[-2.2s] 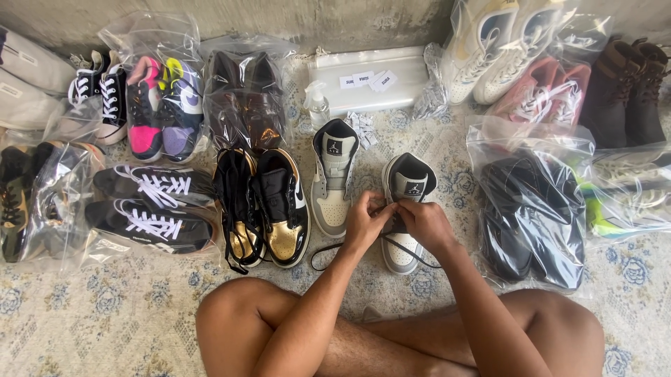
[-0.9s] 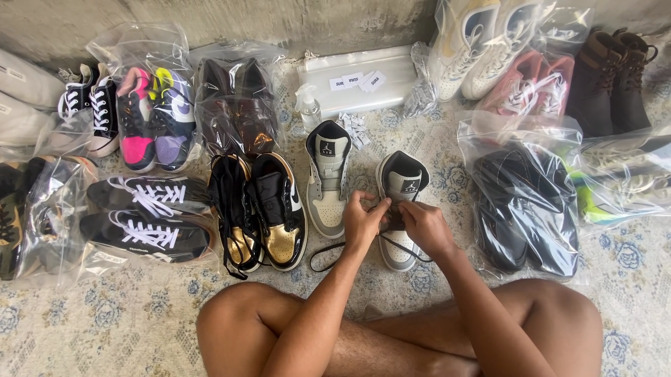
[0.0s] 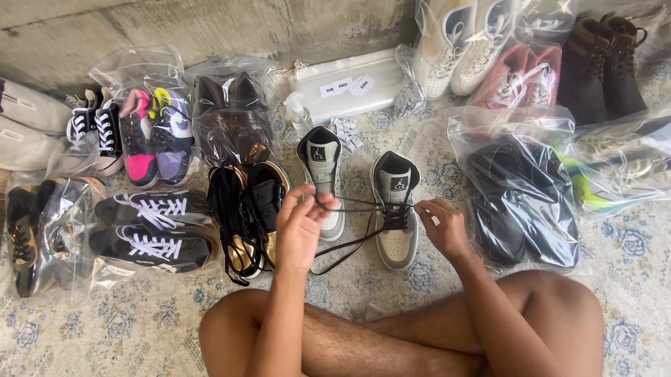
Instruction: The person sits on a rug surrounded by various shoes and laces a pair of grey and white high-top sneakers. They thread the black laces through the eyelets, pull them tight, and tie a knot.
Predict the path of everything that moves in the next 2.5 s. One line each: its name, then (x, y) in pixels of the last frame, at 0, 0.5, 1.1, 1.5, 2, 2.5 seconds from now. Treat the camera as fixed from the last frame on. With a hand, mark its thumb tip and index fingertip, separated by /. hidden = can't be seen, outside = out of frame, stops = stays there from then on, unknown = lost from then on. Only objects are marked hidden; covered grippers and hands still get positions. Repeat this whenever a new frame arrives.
left hand: (310, 198)/(310, 186) (311, 194)/(300, 179) (321, 196)/(310, 180) (331, 198)/(320, 182) (344, 202)/(336, 183) (352, 204)/(345, 183)
right hand: (418, 207)/(416, 205) (430, 208)/(428, 207) (464, 211)/(462, 211) (490, 218)/(488, 218) (519, 232)/(521, 224) (571, 249)/(575, 244)

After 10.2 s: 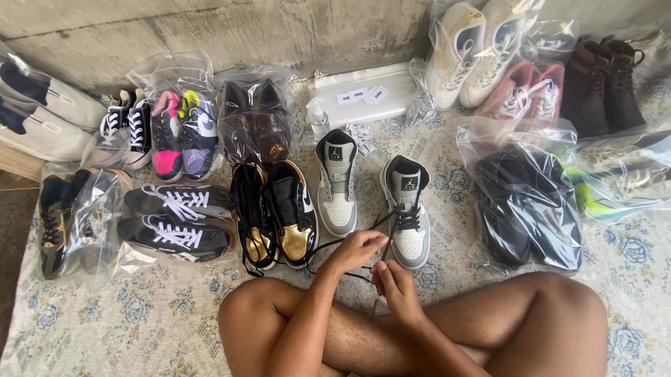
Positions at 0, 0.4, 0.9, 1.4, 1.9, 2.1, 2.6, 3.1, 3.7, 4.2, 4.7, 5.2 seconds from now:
black shoelace: (385, 230) (392, 227) (391, 231) (394, 229) (399, 228) (405, 230) (404, 217) (407, 221) (406, 232) (400, 229) (398, 227) (405, 226)
left hand: (384, 243)/(385, 240) (381, 225)/(379, 219) (384, 228)/(384, 231) (391, 226)/(387, 218) (388, 229)/(382, 238) (388, 234)/(381, 240) (384, 233)/(382, 238) (406, 226)/(407, 202) (406, 248)/(408, 247) (405, 285)/(408, 284) (433, 284)/(439, 281) (407, 228)/(414, 223)
right hand: (380, 266)/(372, 276) (389, 273)/(381, 283) (384, 277)/(376, 288) (379, 288)/(375, 300) (401, 267)/(394, 280) (442, 228)/(425, 244) (513, 185)/(499, 198) (560, 216)/(556, 242) (660, 183)/(654, 219) (454, 234)/(452, 204) (406, 239)/(406, 227) (423, 236)/(423, 238)

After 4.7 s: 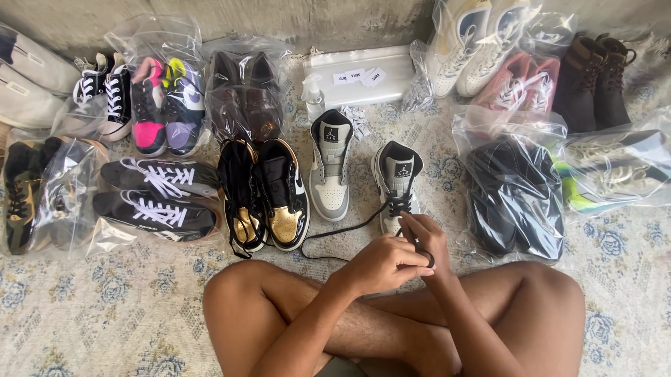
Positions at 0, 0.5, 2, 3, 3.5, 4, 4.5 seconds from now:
black shoelace: (393, 212) (399, 211) (400, 212) (380, 222) (381, 218) (380, 216) (384, 212)
left hand: (428, 269)/(432, 266) (400, 214)/(407, 208) (386, 245)/(388, 253) (338, 251)/(335, 250) (341, 241)/(339, 231) (422, 270)/(427, 254) (407, 243)/(409, 247)
right hand: (399, 223)/(400, 212) (417, 221)/(417, 223) (401, 247)/(399, 248) (493, 249)/(491, 242) (482, 243)/(479, 235) (416, 253)/(419, 253) (421, 241)/(419, 245)

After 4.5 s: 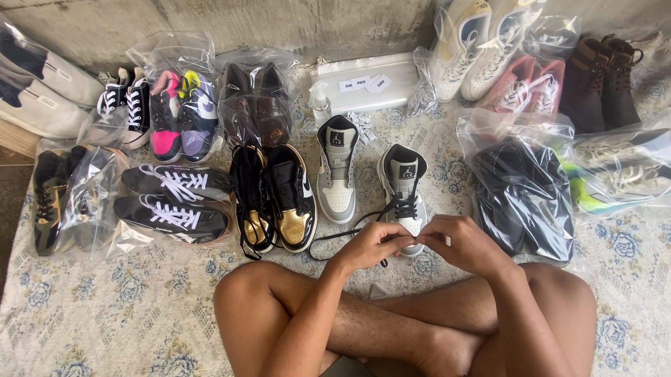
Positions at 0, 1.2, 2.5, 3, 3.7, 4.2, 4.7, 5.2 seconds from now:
black shoelace: (389, 213) (395, 211) (400, 207) (403, 206) (406, 209) (405, 211) (393, 213) (394, 210)
left hand: (412, 242)/(414, 246) (394, 230)/(395, 229) (392, 208)/(395, 209) (391, 204)/(392, 206) (401, 200)/(400, 202) (397, 203)/(399, 203) (408, 178)/(404, 167) (406, 176)/(396, 166)
right hand: (425, 240)/(424, 244) (422, 230)/(422, 228) (402, 167)/(403, 166) (403, 168)/(400, 167) (404, 174)/(406, 165) (418, 199)/(417, 192) (411, 214)/(412, 204) (401, 208)/(410, 198)

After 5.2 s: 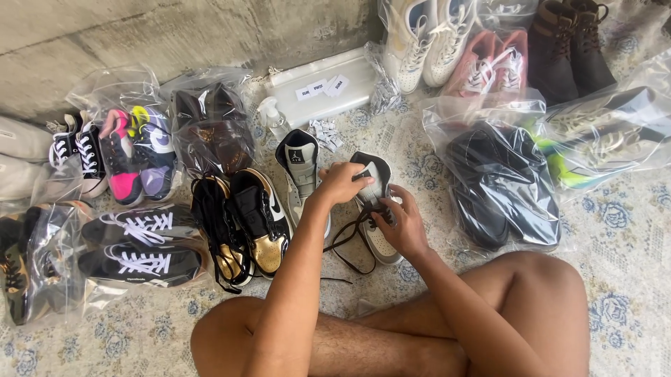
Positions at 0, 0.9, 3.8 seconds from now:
black shoelace: (367, 217) (367, 217) (384, 208)
left hand: (373, 178)/(364, 167) (377, 177)/(369, 166) (379, 179)/(375, 157)
right hand: (373, 213)/(381, 201) (373, 207)/(385, 201) (649, 102)/(645, 102)

